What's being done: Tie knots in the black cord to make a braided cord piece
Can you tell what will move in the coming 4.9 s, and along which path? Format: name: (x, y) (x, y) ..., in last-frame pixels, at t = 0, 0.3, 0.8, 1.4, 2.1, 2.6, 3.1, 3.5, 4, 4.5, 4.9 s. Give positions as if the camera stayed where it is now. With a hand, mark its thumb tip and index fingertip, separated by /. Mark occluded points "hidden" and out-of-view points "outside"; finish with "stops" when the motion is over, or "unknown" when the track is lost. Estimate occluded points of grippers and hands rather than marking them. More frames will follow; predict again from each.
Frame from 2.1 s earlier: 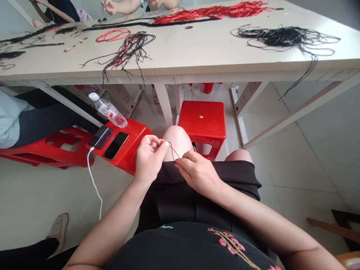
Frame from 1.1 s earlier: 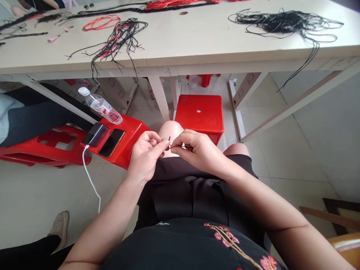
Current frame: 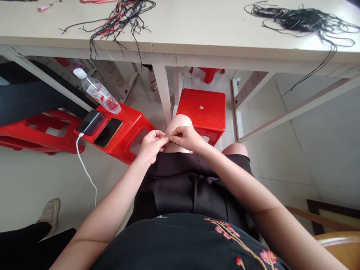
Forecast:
short black cord: (173, 143) (174, 143) (176, 144) (173, 138) (184, 142) (183, 141) stops
left hand: (171, 138)/(163, 136) (170, 140)/(165, 137) (172, 143)/(167, 139) (170, 140)/(161, 136) (179, 145)/(168, 140) (181, 141)/(170, 137) (180, 141)/(168, 137) (179, 140)/(169, 138) (182, 141)/(172, 139) (179, 137)/(170, 136) (175, 135)/(167, 134)
right hand: (171, 138)/(173, 140) (170, 138)/(172, 139) (170, 138)/(173, 141) (177, 148)/(175, 146) (184, 141)/(183, 141) (186, 140)/(183, 143) (183, 143)/(188, 143) (184, 146)/(182, 144) (183, 143)/(184, 145) (188, 146)/(189, 151) (198, 158)/(200, 163)

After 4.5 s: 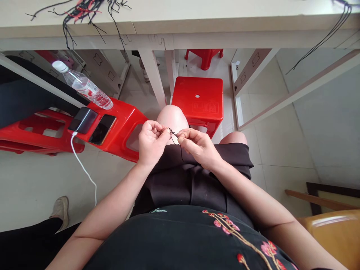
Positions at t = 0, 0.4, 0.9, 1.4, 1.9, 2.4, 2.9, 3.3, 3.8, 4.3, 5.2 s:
short black cord: (174, 135) (172, 134) (177, 134) (178, 133) (177, 127) (169, 137) (178, 131) (193, 122) (173, 131) (155, 123) (169, 126)
left hand: (170, 130)/(160, 129) (166, 128)/(156, 127) (173, 130)/(166, 128) (175, 128)/(165, 124) (174, 126)/(163, 118) (167, 129)/(154, 122) (178, 122)/(158, 106) (189, 116)/(175, 107) (181, 127)/(163, 129) (155, 125)/(135, 118) (170, 141)/(158, 129)
right hand: (179, 139)/(181, 144) (190, 150)/(193, 156) (177, 147)/(178, 150) (176, 128)/(175, 125) (179, 121)/(178, 121) (166, 127)/(171, 136) (177, 115)/(168, 121) (187, 106)/(190, 117) (166, 118)/(178, 132) (159, 138)/(165, 119) (196, 107)/(196, 116)

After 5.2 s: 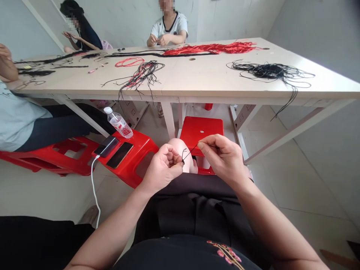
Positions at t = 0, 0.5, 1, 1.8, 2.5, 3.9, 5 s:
short black cord: (185, 156) (185, 178) (186, 172) (185, 168) (186, 160) (189, 159) (188, 162)
left hand: (184, 167)/(177, 158) (184, 176)/(176, 169) (183, 174)/(176, 166) (183, 168)/(173, 160) (187, 164)/(183, 155) (190, 163)/(190, 155) (189, 164)/(189, 157)
right hand: (203, 145)/(203, 151) (183, 169)/(179, 170) (187, 169)/(180, 166) (184, 163)/(185, 166) (192, 151)/(192, 151) (192, 167)/(191, 167) (193, 165)/(190, 165)

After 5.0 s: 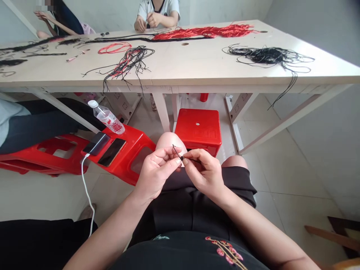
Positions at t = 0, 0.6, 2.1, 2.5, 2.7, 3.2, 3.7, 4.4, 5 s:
short black cord: (182, 157) (183, 159) (188, 161) (192, 163) (187, 159) (185, 158) (184, 160) (185, 162) (187, 165)
left hand: (183, 159)/(182, 151) (184, 162)/(182, 152) (189, 164)/(182, 150) (189, 164)/(179, 158) (187, 163)/(176, 156) (185, 161)/(176, 157) (184, 165)/(178, 156) (182, 163)/(178, 156) (183, 163)/(176, 157)
right hand: (187, 160)/(184, 160) (187, 161)/(185, 163) (188, 152)/(194, 160) (197, 145)/(202, 153) (196, 147)/(194, 153) (186, 165)/(185, 164) (187, 162)/(186, 167) (184, 170)/(188, 159) (187, 173)/(190, 161)

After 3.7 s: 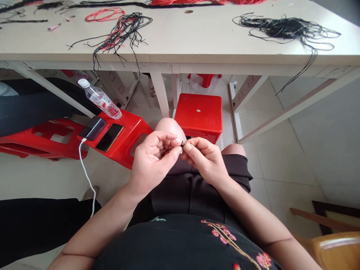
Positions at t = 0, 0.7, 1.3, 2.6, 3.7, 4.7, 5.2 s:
short black cord: (182, 145) (183, 147) (185, 150) (188, 152) (183, 151) (184, 150) (183, 144)
left hand: (181, 149)/(176, 140) (180, 147)/(176, 140) (181, 148)/(173, 141) (185, 153)/(179, 139) (183, 153)/(180, 142) (181, 154)/(176, 153) (181, 144)/(180, 140)
right hand: (185, 146)/(184, 152) (181, 155)/(186, 144) (184, 158)/(188, 146) (190, 151)/(193, 154) (186, 152)/(182, 149) (190, 150)/(189, 151) (182, 152)/(183, 150)

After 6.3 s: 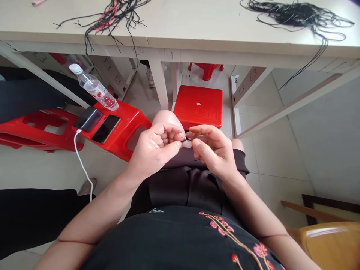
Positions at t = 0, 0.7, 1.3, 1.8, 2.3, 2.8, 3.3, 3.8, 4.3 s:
short black cord: (186, 140) (185, 143) (184, 146) (184, 147) (180, 147) (181, 148) (184, 149) (185, 149) (183, 141)
left hand: (181, 144)/(181, 135) (184, 146)/(179, 136) (181, 145)/(178, 139) (178, 147)/(181, 145) (176, 146)/(177, 151) (176, 148)/(177, 152) (179, 147)/(179, 153) (181, 147)/(181, 151) (177, 142)/(177, 146)
right hand: (193, 141)/(191, 133) (189, 146)/(188, 138) (189, 145)/(184, 148) (188, 144)/(183, 147) (185, 148)/(181, 149) (183, 151)/(178, 151) (191, 146)/(187, 150) (190, 145)/(186, 150) (187, 145)/(189, 144)

